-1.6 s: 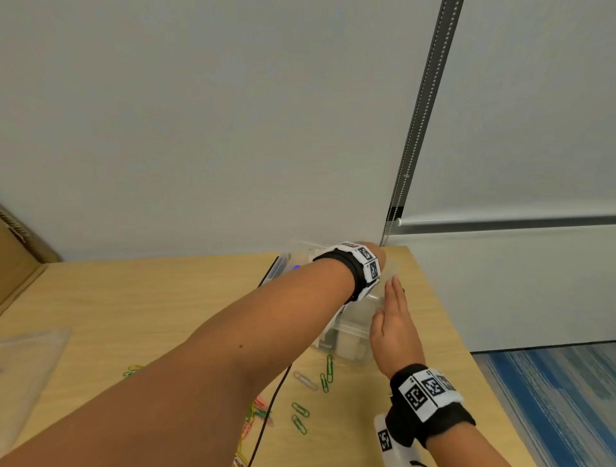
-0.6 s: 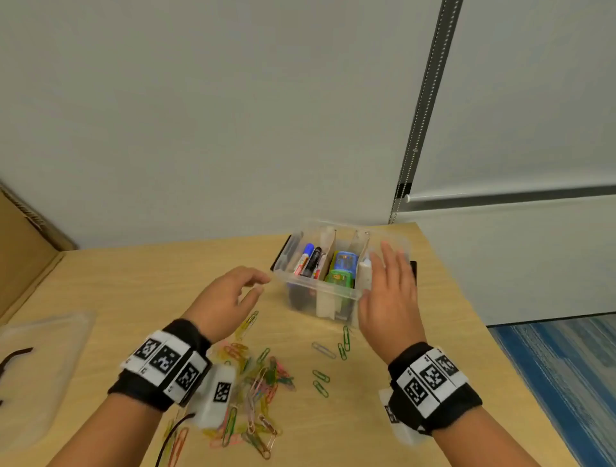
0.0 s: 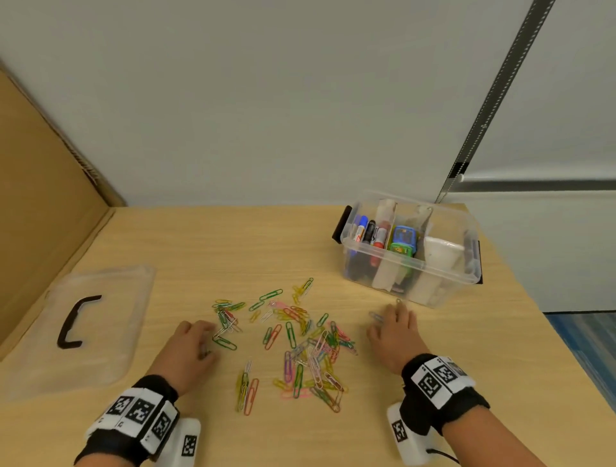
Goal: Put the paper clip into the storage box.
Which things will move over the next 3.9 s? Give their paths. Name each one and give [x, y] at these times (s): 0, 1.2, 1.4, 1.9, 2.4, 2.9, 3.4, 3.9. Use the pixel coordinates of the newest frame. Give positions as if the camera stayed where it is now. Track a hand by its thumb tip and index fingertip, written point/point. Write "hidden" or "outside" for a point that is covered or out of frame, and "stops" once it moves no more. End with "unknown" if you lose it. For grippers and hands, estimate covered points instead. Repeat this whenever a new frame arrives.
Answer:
left hand: [216, 354]/[216, 327] [238, 311]/[236, 293] [233, 310]/[229, 287] [259, 324]/[266, 303] [259, 318]/[262, 298] [276, 333]/[280, 307] [271, 336]/[280, 324] [273, 322]/[278, 309]
right hand: [370, 324]/[390, 305] [370, 318]/[373, 297] [403, 308]/[403, 292] [355, 325]/[348, 314] [322, 322]/[313, 287] [307, 333]/[305, 303] [329, 328]/[313, 321] [339, 311]/[333, 307]

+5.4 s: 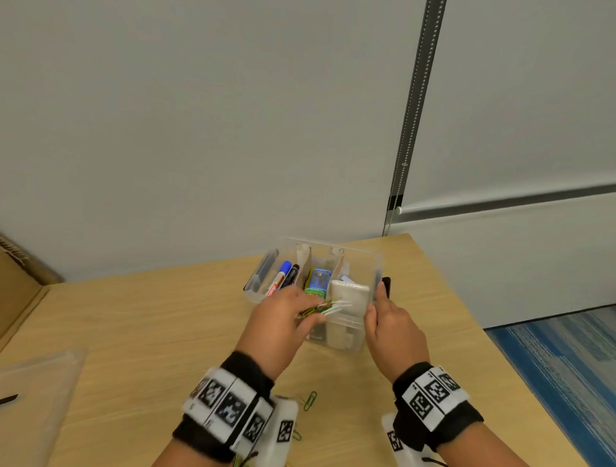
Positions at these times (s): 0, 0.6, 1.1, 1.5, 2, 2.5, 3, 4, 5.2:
bunch of colored paper clips: [318, 309] [252, 431] [252, 431] [229, 435] [229, 426] [228, 426] [232, 424] hidden [252, 411]
left hand: [324, 314]/[328, 297] [344, 303]/[337, 308] [204, 383]/[216, 366] outside/[221, 393] [223, 425]/[231, 407] [212, 412]/[220, 398] [201, 410]/[210, 395] [346, 307]/[335, 305] [231, 431]/[247, 391]
right hand: [370, 304]/[379, 278] [365, 307]/[370, 276] [318, 321]/[318, 308] [262, 456]/[278, 399] [260, 422]/[257, 412] [273, 408]/[267, 403] [339, 288]/[334, 285] [368, 321]/[358, 295] [240, 428]/[250, 396]

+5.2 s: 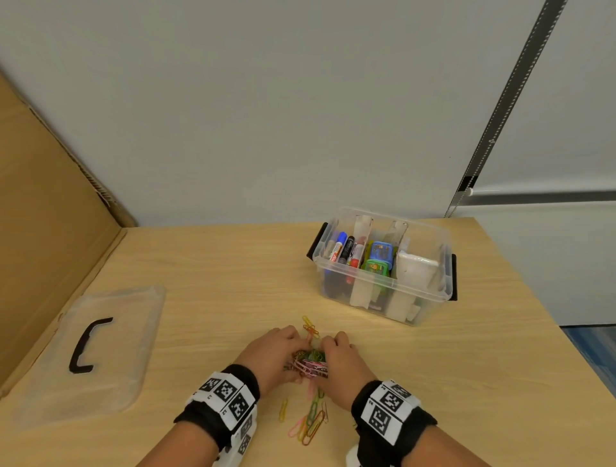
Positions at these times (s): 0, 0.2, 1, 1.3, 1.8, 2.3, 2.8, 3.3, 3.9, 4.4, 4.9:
bunch of colored paper clips: [310, 364] [312, 359] [312, 369] [312, 369] [312, 369] [312, 369] [312, 369] [312, 369] [310, 376] [301, 380] [309, 380]
left hand: [303, 376]/[316, 344] [305, 360]/[311, 347] [297, 337]/[306, 338] [297, 336]/[305, 328] [295, 343]/[304, 340] [412, 274]/[416, 266] [422, 269]/[416, 273] [289, 325]/[304, 306] [310, 390]/[300, 335] [292, 371]/[296, 353] [292, 355]/[291, 347]
right hand: [312, 375]/[318, 349] [320, 360]/[319, 349] [388, 295]/[378, 283] [436, 262]/[423, 256] [409, 264]/[403, 262] [446, 286]/[440, 260] [448, 288]/[441, 261] [364, 323]/[353, 306] [319, 401]/[326, 334] [318, 372]/[310, 356] [329, 361]/[325, 352]

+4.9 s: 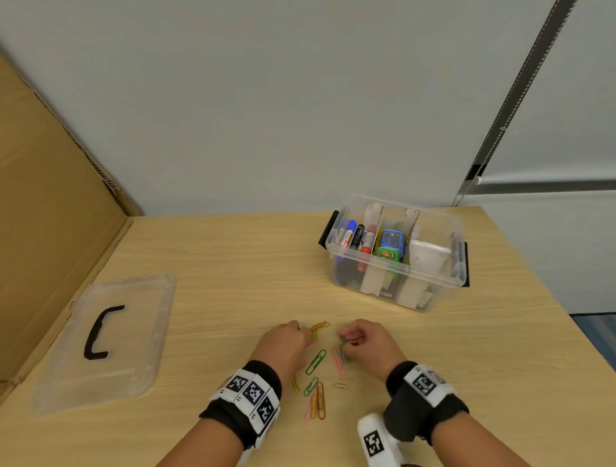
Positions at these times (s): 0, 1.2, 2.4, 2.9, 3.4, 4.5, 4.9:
bunch of colored paper clips: [318, 371] [318, 371] [318, 371] [312, 372] [317, 363] [314, 336] [314, 336]
left hand: [306, 340]/[304, 333] [345, 287]/[353, 275] [344, 353]/[333, 337] [319, 396]/[319, 365] [313, 371]/[310, 341] [295, 344]/[303, 343] [295, 348]/[299, 343]
right hand: [343, 346]/[339, 338] [457, 259]/[451, 249] [357, 341]/[360, 318] [332, 358]/[335, 351] [335, 363]/[337, 347] [503, 381]/[532, 402] [561, 453]/[557, 426]

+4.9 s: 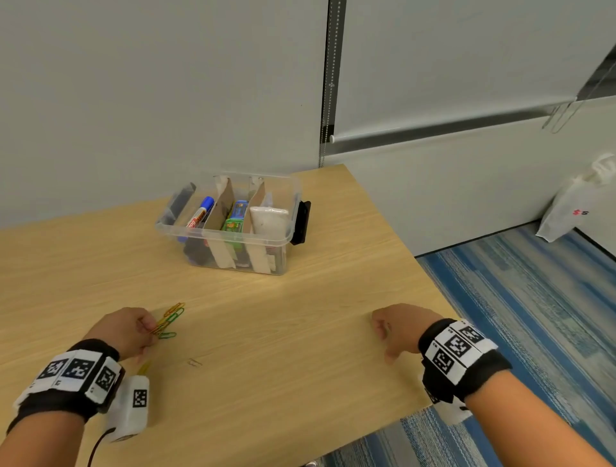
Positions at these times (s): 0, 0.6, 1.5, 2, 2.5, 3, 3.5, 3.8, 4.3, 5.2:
bunch of colored paper clips: [169, 321] [169, 321] [169, 321] [169, 321] [169, 321] [169, 321] [161, 325] [167, 318] [152, 315] [160, 312]
left hand: [149, 341]/[152, 334] [149, 338]/[154, 334] [127, 324]/[141, 320] [122, 331]/[126, 332] [150, 365]/[148, 366] [116, 332]/[126, 321] [150, 342]/[147, 340] [153, 339]/[142, 343] [116, 324]/[116, 338] [147, 322]/[148, 306]
right hand: [385, 360]/[382, 339] [339, 307]/[348, 316] [265, 312]/[273, 312] [210, 307]/[212, 324] [194, 351]/[200, 346] [186, 317]/[173, 327] [160, 334]/[171, 319] [170, 328]/[173, 312] [190, 282]/[179, 303] [180, 311]/[184, 306]

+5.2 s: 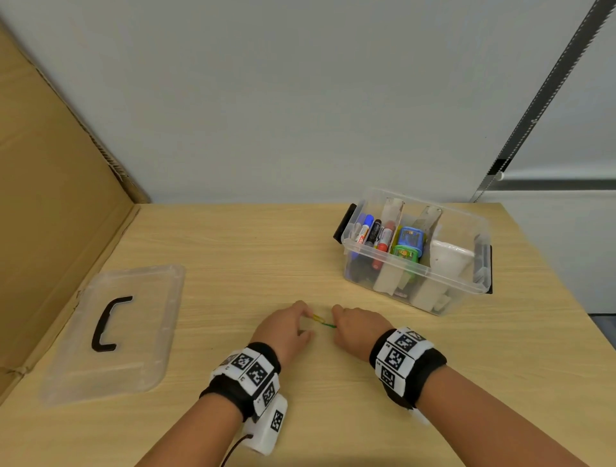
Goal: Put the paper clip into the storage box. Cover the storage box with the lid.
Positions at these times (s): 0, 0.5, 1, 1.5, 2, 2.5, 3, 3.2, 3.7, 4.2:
clear lid with black handle: [116, 331] [116, 331] [116, 331] [116, 331] [116, 331] [116, 331] [116, 331] [116, 331] [129, 330] [144, 320]
bunch of colored paper clips: [322, 321] [357, 320] hidden hidden hidden hidden hidden hidden hidden hidden
left hand: [312, 328]/[312, 312] [318, 323]/[313, 319] [313, 329]/[311, 332] [306, 312]/[302, 318] [318, 319]/[316, 324] [458, 257]/[455, 251] [459, 256]/[458, 249] [336, 268]/[336, 253] [112, 339]/[71, 324] [95, 333]/[83, 298]
right hand: [340, 325]/[339, 320] [361, 323]/[362, 329] [425, 267]/[421, 274] [444, 261]/[442, 257] [472, 235]/[465, 237] [487, 257]/[479, 232] [484, 256]/[480, 232] [472, 253]/[471, 226] [207, 315]/[201, 297] [173, 318]/[188, 285]

